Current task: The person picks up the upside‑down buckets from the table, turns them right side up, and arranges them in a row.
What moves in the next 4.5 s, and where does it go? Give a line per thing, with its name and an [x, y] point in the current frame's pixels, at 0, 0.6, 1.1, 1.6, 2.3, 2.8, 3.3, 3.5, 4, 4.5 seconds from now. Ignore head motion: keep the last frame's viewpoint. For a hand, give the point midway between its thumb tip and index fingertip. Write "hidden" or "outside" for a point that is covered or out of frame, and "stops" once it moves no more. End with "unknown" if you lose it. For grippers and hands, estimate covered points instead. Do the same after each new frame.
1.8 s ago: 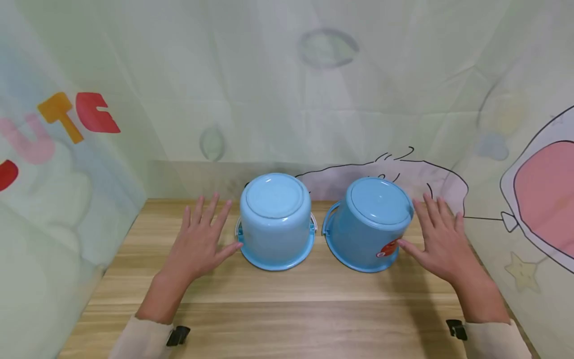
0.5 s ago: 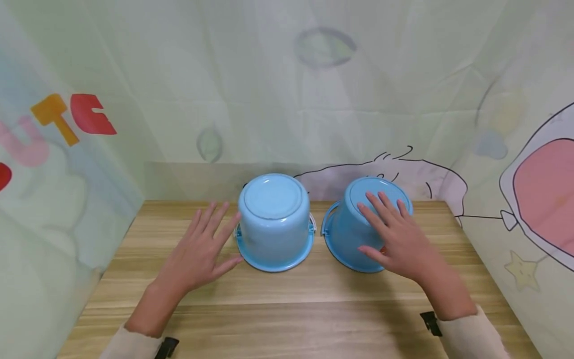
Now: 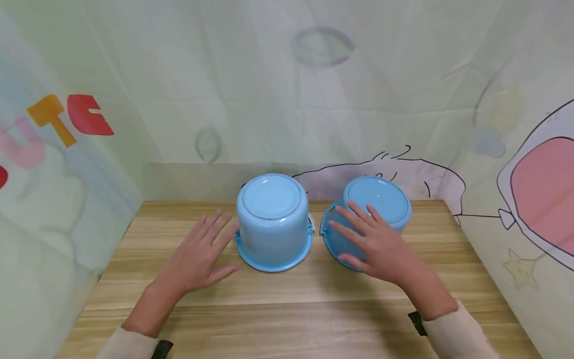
left hand: [229, 243] [233, 256] [235, 259] stops
right hand: [323, 239] [304, 254] [299, 259] [296, 260] [295, 258] [295, 256] [293, 255] stops

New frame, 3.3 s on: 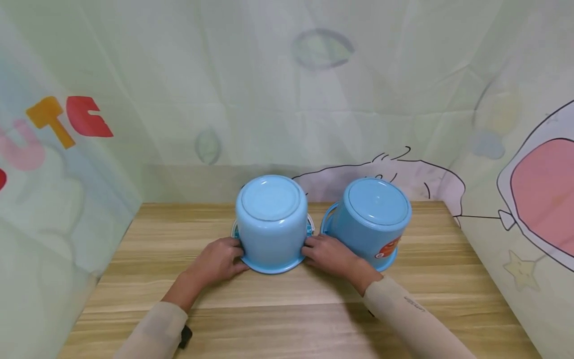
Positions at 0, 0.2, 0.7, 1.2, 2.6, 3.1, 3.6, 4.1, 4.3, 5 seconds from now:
light blue bucket with white handle: [273, 225] [272, 225] [272, 225] [273, 225] [277, 228] [278, 228] [279, 229] [279, 224] [280, 221] [280, 213]
left hand: [236, 264] [235, 264] [235, 263] [236, 263] [236, 261] [233, 260] [231, 261] [228, 258] [229, 255] [226, 246]
right hand: [293, 257] [292, 256] [290, 255] [290, 255] [296, 262] [298, 265] [302, 263] [305, 257] [306, 253] [306, 246]

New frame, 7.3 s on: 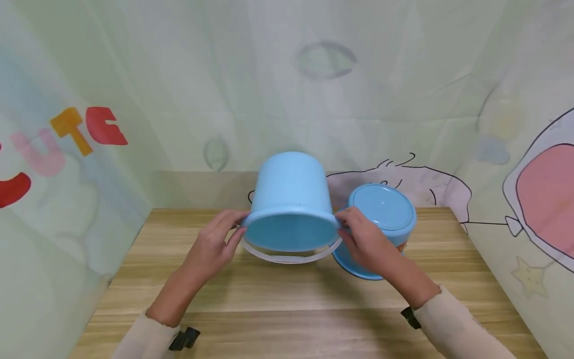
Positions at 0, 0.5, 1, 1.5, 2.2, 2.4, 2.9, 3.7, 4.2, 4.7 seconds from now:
light blue bucket with white handle: [291, 205] [292, 207] [290, 211] [288, 221] [285, 228] [285, 230] [283, 231] [282, 230] stops
left hand: [239, 221] [240, 215] [237, 210] [236, 205] [235, 203] [235, 202] [235, 200] stops
right hand: [324, 226] [326, 217] [322, 212] [319, 211] [316, 205] [316, 202] [311, 199] [309, 195] [305, 195] [300, 194]

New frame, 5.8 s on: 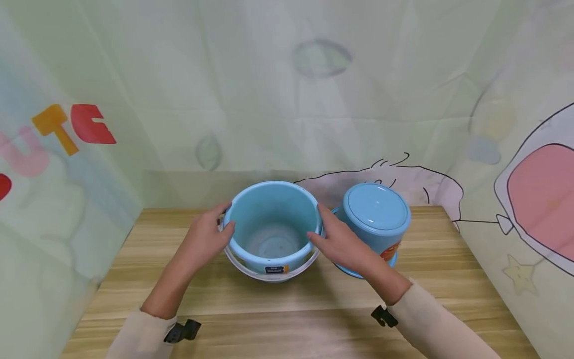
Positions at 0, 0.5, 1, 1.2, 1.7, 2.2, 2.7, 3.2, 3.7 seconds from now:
light blue bucket with white handle: [273, 231] [273, 230] [275, 225] [275, 223] [273, 218] stops
left hand: [223, 212] [224, 210] [226, 207] [226, 205] [226, 200] [224, 197] [224, 193] [225, 187] [239, 190]
right hand: [299, 215] [301, 213] [302, 208] [301, 206] [300, 200] [298, 196] [298, 194] [313, 192] [335, 195]

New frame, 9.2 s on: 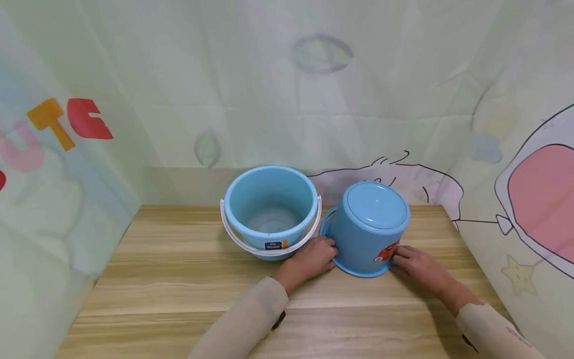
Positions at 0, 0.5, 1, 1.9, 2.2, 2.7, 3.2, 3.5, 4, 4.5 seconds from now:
blue bucket with red sticker: [366, 229] [366, 229] [368, 230] [371, 232] [371, 230] [372, 229] [370, 228] [371, 227] [374, 223] [377, 217]
left hand: [322, 260] [323, 259] [323, 258] [320, 259] [319, 257] [316, 255] [316, 252] [319, 252] [323, 249] [326, 247]
right hand: [378, 264] [376, 263] [378, 265] [384, 269] [386, 267] [387, 266] [388, 265] [390, 265] [397, 261] [403, 255]

